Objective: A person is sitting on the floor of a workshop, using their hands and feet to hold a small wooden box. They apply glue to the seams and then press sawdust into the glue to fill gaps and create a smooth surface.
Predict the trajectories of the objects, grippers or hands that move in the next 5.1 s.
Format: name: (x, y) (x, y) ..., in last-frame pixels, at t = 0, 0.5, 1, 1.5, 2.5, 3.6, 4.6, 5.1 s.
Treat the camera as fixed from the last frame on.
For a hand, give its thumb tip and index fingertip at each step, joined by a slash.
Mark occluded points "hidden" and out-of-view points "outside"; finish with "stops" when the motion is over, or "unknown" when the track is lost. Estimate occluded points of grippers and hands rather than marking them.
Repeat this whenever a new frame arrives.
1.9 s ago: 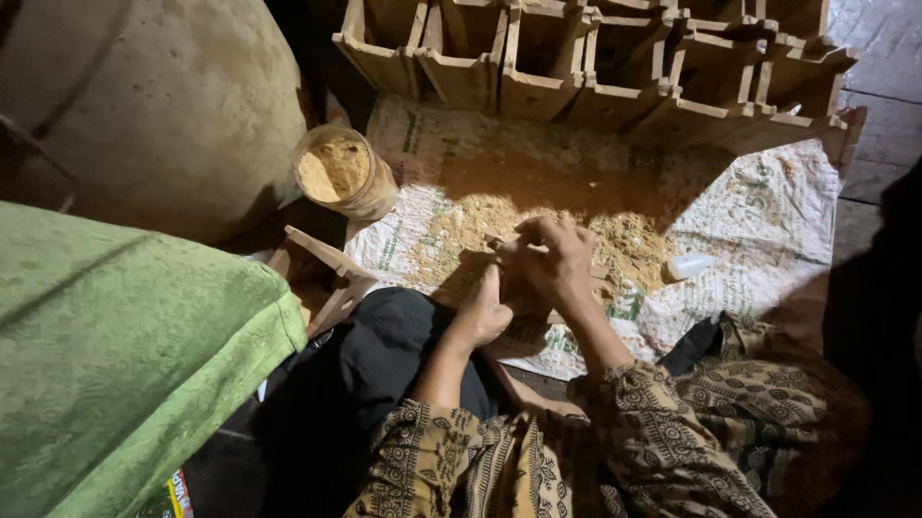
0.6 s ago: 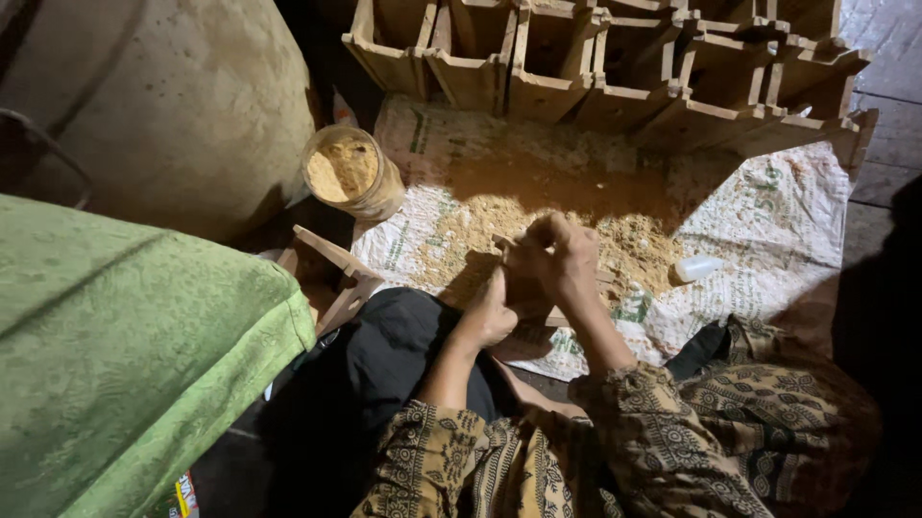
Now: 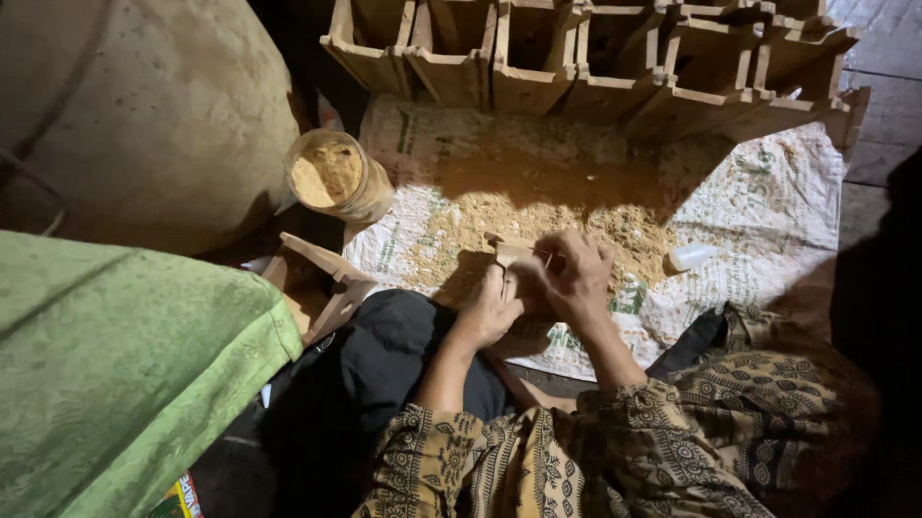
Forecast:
left hand: (523, 306)/(519, 277) (524, 304)/(510, 276) (519, 308)/(506, 285) (528, 303)/(510, 280) (527, 303)/(506, 286) (522, 315)/(507, 286) (505, 307)/(502, 283) (499, 313)/(503, 286)
right hand: (529, 259)/(539, 248) (548, 248)/(550, 244) (553, 253)/(556, 243) (560, 256)/(572, 244) (601, 263)/(614, 238) (587, 232)/(583, 224) (525, 258)/(530, 252) (523, 241)/(529, 235)

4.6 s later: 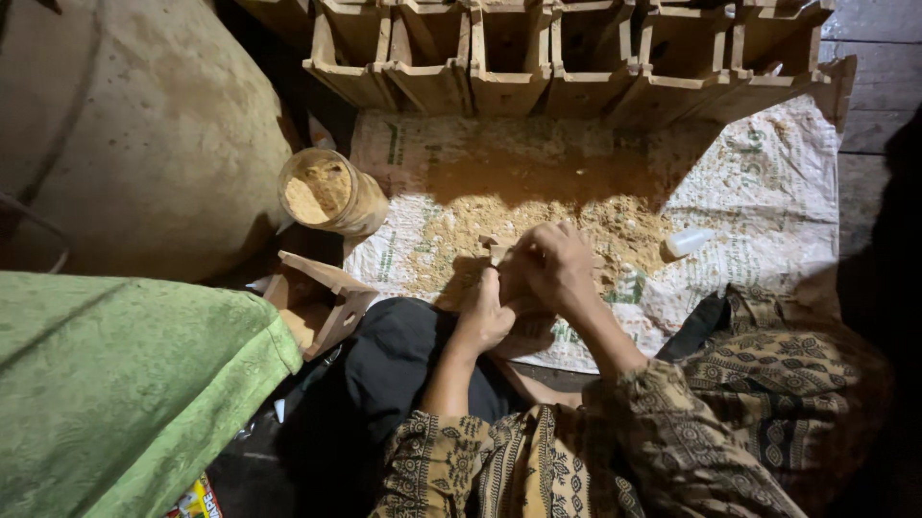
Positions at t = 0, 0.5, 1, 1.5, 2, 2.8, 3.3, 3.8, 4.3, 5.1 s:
left hand: (504, 307)/(500, 283) (500, 313)/(502, 286) (522, 309)/(505, 281) (522, 307)/(507, 280) (528, 306)/(510, 283) (520, 305)/(501, 282) (511, 306)/(501, 285) (511, 307)/(499, 289) (525, 303)/(503, 284) (520, 302)/(504, 272)
right hand: (519, 256)/(523, 250) (513, 240)/(519, 234) (585, 224)/(581, 216) (611, 247)/(611, 252) (552, 248)/(554, 242) (611, 255)/(614, 252) (537, 253)/(540, 252) (534, 260)/(536, 242) (555, 266)/(561, 248) (576, 262)/(581, 246)

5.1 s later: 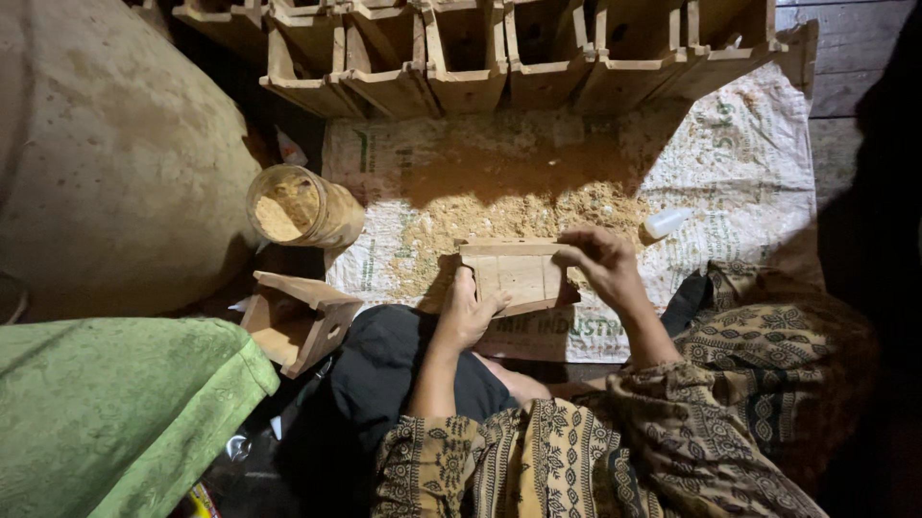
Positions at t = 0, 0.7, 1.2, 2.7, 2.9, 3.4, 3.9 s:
small white plastic glue bottle: (666, 223) (666, 223) (666, 223) (666, 223) (666, 223) (672, 220) (642, 240)
left hand: (502, 299)/(485, 270) (503, 301)/(486, 279) (502, 303)/(487, 277) (486, 307)/(479, 279) (503, 296)/(486, 270) (510, 313)/(489, 294) (483, 295)/(488, 294)
right hand: (552, 254)/(556, 237) (527, 234)/(529, 227) (595, 236)/(595, 232) (510, 220)/(514, 219) (638, 225)/(642, 234) (646, 217)/(690, 213) (619, 252)/(635, 239)

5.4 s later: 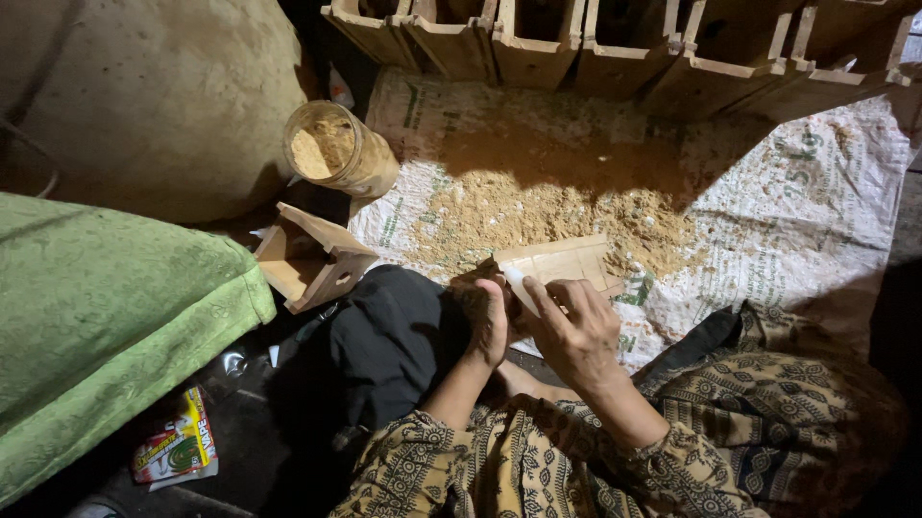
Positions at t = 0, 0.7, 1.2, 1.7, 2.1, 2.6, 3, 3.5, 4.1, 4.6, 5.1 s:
small wooden box: (558, 273) (557, 274) (553, 272) (544, 277) (542, 278) (541, 278) (542, 278) (540, 279) (547, 280) (554, 260) (497, 258)
small white plastic glue bottle: (521, 286) (519, 286) (532, 282) (548, 281) (560, 280) (576, 277) (585, 275) (600, 273) (636, 254) (673, 227) (702, 226)
left hand: (478, 280)/(500, 278) (503, 274)/(526, 257) (485, 287)/(498, 263) (482, 286)/(498, 265) (481, 285)/(509, 283) (479, 286)/(498, 271) (480, 282)/(505, 278) (477, 282)/(504, 288) (509, 288)/(507, 307) (541, 299)/(491, 242) (451, 250)/(426, 232)
right hand: (541, 303)/(543, 293) (533, 299)/(530, 293) (544, 298)/(543, 291) (557, 297)/(556, 291) (570, 292)/(569, 284) (585, 289)/(584, 283) (592, 286)/(592, 281) (604, 278)/(603, 274) (639, 263)/(648, 259) (664, 243)/(688, 237) (682, 240)/(777, 235)

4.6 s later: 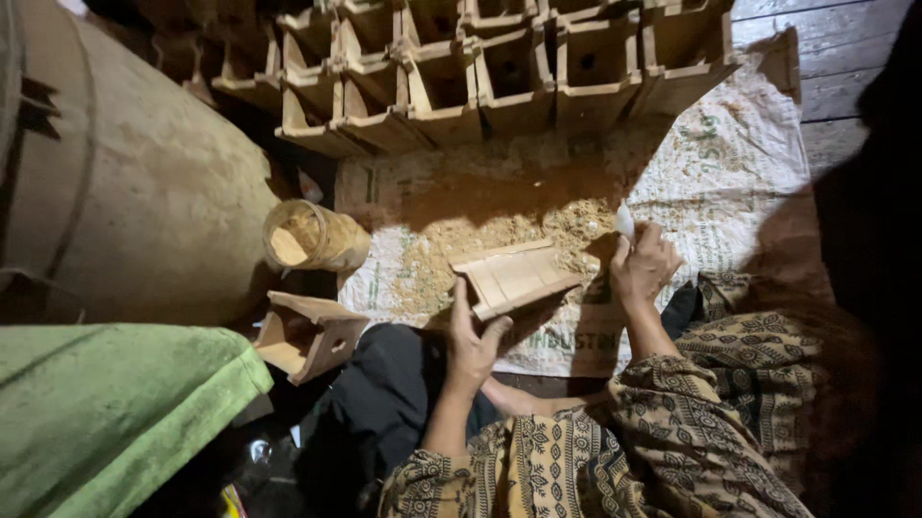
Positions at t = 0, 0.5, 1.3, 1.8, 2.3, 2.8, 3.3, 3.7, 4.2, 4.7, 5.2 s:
small wooden box: (513, 279) (465, 290) (494, 300) (477, 301) (422, 285) (445, 288) (470, 295) (482, 305) stops
left hand: (510, 317)/(456, 278) (420, 293)/(399, 284) (421, 308)/(426, 292) (444, 300)/(411, 283) (386, 300)/(364, 292) (412, 293)/(394, 279) (433, 294)/(416, 274) (449, 303)/(434, 281) (456, 300)/(441, 277) (452, 299)/(435, 275) (449, 297)/(434, 273)
right hand: (622, 241)/(640, 230) (625, 233)/(694, 207) (537, 275)/(524, 295) (532, 286)/(518, 303) (485, 317)/(474, 272) (568, 236)/(580, 204) (566, 249)/(567, 244) (525, 277)/(530, 273) (536, 273)/(535, 257) (545, 267)/(539, 251) (599, 232)/(602, 213)

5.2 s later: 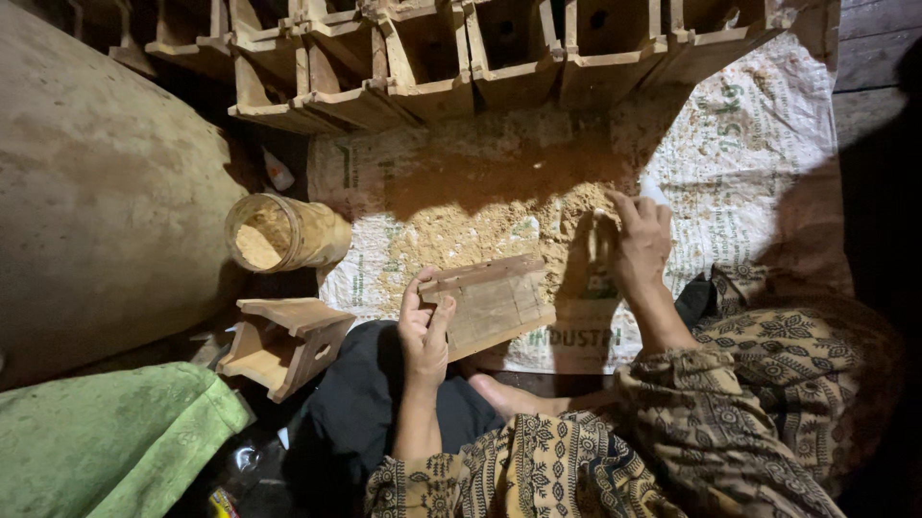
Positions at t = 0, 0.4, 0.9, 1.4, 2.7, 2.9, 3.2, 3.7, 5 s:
left hand: (444, 298)/(426, 271) (446, 297)/(423, 277) (454, 295)/(432, 276) (455, 297)/(435, 278) (466, 302)/(438, 262) (485, 309)/(443, 254) (468, 301)/(436, 256) (457, 299)/(424, 262) (462, 299)/(433, 261)
right hand: (606, 216)/(610, 195) (589, 216)/(594, 217) (534, 283)/(534, 260) (536, 275)/(535, 254) (522, 268)/(526, 257) (532, 267)/(534, 248) (552, 238)/(549, 216) (598, 223)/(601, 224) (587, 224)/(589, 213)

